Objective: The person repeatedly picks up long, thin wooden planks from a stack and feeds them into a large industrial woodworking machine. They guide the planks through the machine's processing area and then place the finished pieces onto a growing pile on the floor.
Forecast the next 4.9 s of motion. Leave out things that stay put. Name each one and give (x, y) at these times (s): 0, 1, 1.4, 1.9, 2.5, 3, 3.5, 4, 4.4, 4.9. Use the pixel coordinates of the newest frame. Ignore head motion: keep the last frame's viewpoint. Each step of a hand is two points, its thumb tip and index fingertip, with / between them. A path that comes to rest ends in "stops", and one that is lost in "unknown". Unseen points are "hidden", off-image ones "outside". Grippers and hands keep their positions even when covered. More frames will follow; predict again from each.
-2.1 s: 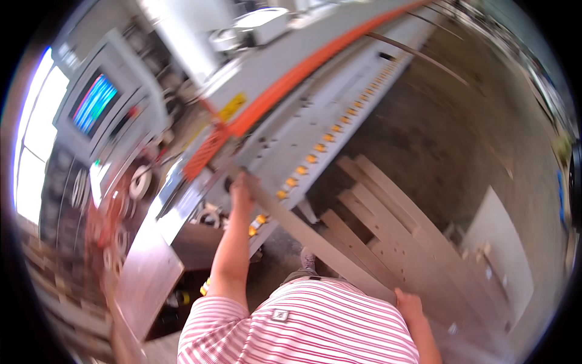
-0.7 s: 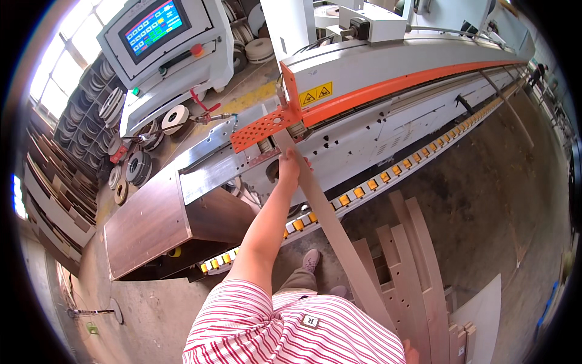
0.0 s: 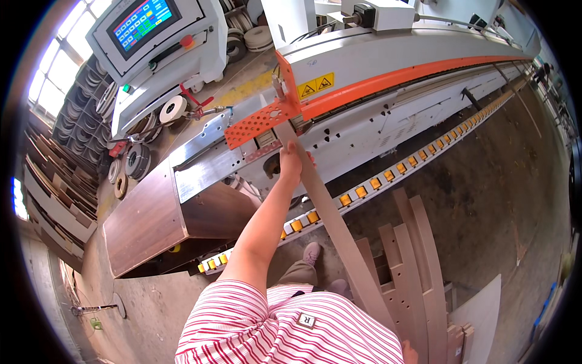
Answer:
long narrow wooden plank: (364, 278) (477, 325) (492, 308) (538, 305) stops
short narrow wooden plank: hidden hidden (469, 363) (469, 363) (478, 359) outside (424, 347) (410, 318) (380, 335) (305, 230)
left hand: (291, 141)/(299, 148) (328, 158)/(326, 152) (308, 191)/(310, 180) (297, 203)/(296, 190) (303, 223)/(300, 207) (285, 196)/(279, 180) (300, 205)/(294, 192) (326, 230)/(323, 215) (363, 229)/(366, 227) (292, 149)/(297, 151)
right hand: (399, 348)/(401, 346) (441, 305)/(452, 296) (463, 280)/(474, 272) (463, 338)/(472, 331) (462, 338)/(470, 331) (422, 345)/(426, 340) (382, 321)/(400, 306) (390, 339)/(400, 325) (371, 311)/(359, 305) (349, 259)/(346, 262)

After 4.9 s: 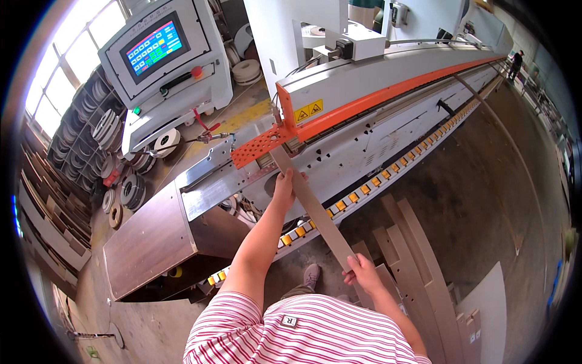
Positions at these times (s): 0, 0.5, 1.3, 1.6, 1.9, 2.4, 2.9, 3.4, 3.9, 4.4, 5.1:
short narrow wooden plank: (316, 211) (325, 197) (431, 178) stops
short narrow wooden plank: hidden hidden (395, 298) (398, 309) (376, 284) (331, 238) (316, 212) (323, 197) (353, 178) (441, 151) (441, 151)
narrow wooden plank with label: hidden hidden hidden hidden hidden hidden hidden hidden hidden (405, 316) (358, 254)
left hand: (289, 168)/(293, 170) (282, 163)/(293, 168) (328, 153)/(328, 157) (343, 241)/(344, 237) (371, 276)/(372, 266) (295, 187)/(306, 186) (289, 168)/(293, 172) (283, 162)/(291, 167) (311, 148)/(317, 154) (324, 203)/(321, 195) (330, 216)/(335, 220)
right hand: (350, 258)/(347, 263) (347, 250)/(345, 258) (391, 269)/(402, 259) (388, 320)/(403, 308) (374, 301)/(373, 292) (364, 295)/(365, 288) (350, 258)/(347, 255) (349, 252)/(345, 249) (375, 236)/(372, 233) (405, 326)/(420, 313) (374, 304)/(388, 284)

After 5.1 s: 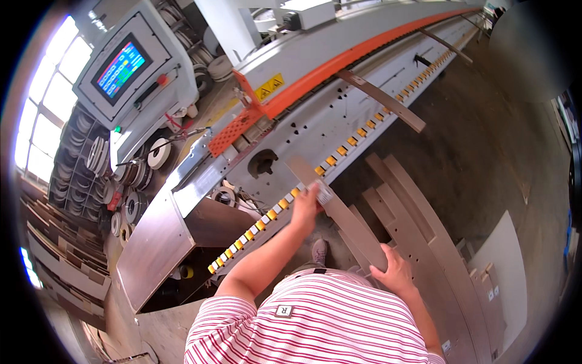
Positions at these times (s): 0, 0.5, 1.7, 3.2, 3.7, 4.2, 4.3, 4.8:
narrow wooden plank with label: (346, 218) (311, 192) (348, 168) (449, 56) stops
long narrow wooden plank: hidden hidden hidden (406, 324) (395, 303) (383, 286) (383, 285) (372, 266)
left hand: (312, 185)/(319, 188) (265, 146)/(275, 147) (284, 119)/(288, 121) (323, 149)/(324, 151) (270, 145)/(272, 151) (272, 156)/(273, 156) (273, 156)/(272, 157) (283, 157)/(281, 161)
right hand: (374, 269)/(385, 245) (358, 258)/(366, 233) (394, 215)/(407, 188) (416, 347)/(426, 338) (403, 323)/(413, 314) (379, 298)/(392, 288) (380, 299)/(394, 290) (410, 307)/(411, 313)

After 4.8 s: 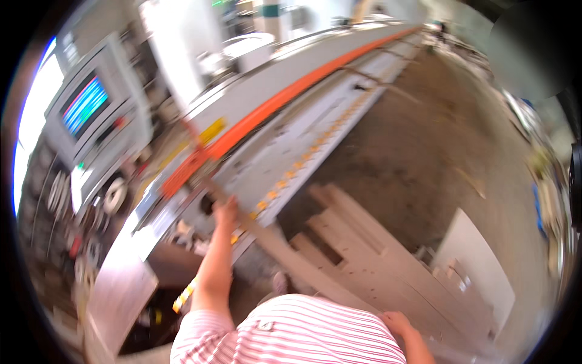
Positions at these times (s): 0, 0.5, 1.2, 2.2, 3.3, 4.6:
long narrow wooden plank: (332, 287) (326, 274) (324, 270) (352, 242) (441, 215) (441, 215)
left hand: (236, 194)/(234, 198) (230, 185)/(226, 191) (225, 181)/(220, 190) (250, 154)/(241, 163) (267, 264)/(268, 255) (243, 280)/(239, 275)
right hand: (378, 317)/(381, 323) (369, 306)/(383, 310) (366, 298)/(380, 303) (386, 260)/(395, 268) (421, 279)/(427, 275) (447, 279)/(456, 258)

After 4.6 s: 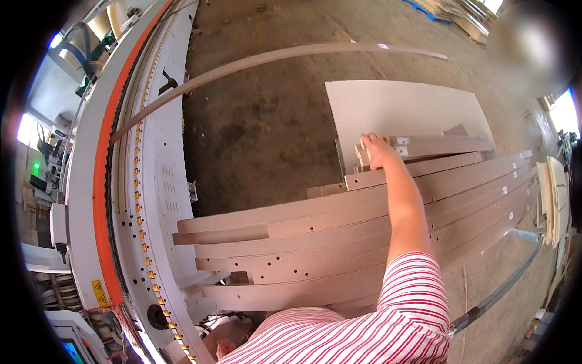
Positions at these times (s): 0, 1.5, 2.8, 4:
medium-length wooden plank: (423, 146) (210, 348) (136, 357) (126, 307)
left hand: (228, 339)/(224, 337) (213, 310)/(215, 295) (143, 305)/(147, 300) (130, 283)/(134, 280)
right hand: (377, 166)/(365, 137) (291, 299)/(283, 282) (224, 309)/(238, 300) (202, 260)/(191, 251)

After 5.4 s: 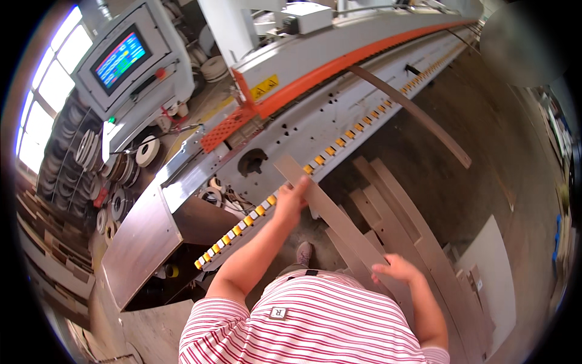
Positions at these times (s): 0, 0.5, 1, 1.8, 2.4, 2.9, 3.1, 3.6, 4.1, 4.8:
medium-length wooden plank: (344, 227) (298, 197) (295, 185) (330, 160) (394, 111) stops
medium-length wooden plank: hidden hidden hidden hidden (387, 279) (318, 217) (302, 204) (304, 197) (299, 194) (303, 188)
left hand: (304, 178)/(307, 180) (256, 145)/(261, 148) (250, 141)/(261, 146) (279, 120)/(283, 126) (329, 225)/(329, 220) (282, 171)/(285, 175) (255, 150)/(260, 153) (268, 144)/(263, 148) (253, 142)/(262, 146) (255, 139)/(265, 143)
right hand: (373, 268)/(373, 270) (341, 239)/(351, 246) (338, 229)/(349, 237) (367, 200)/(374, 200) (386, 291)/(396, 280) (364, 268)/(370, 273) (356, 258)/(364, 262) (355, 238)/(343, 257) (339, 234)/(349, 241) (347, 225)/(357, 232)

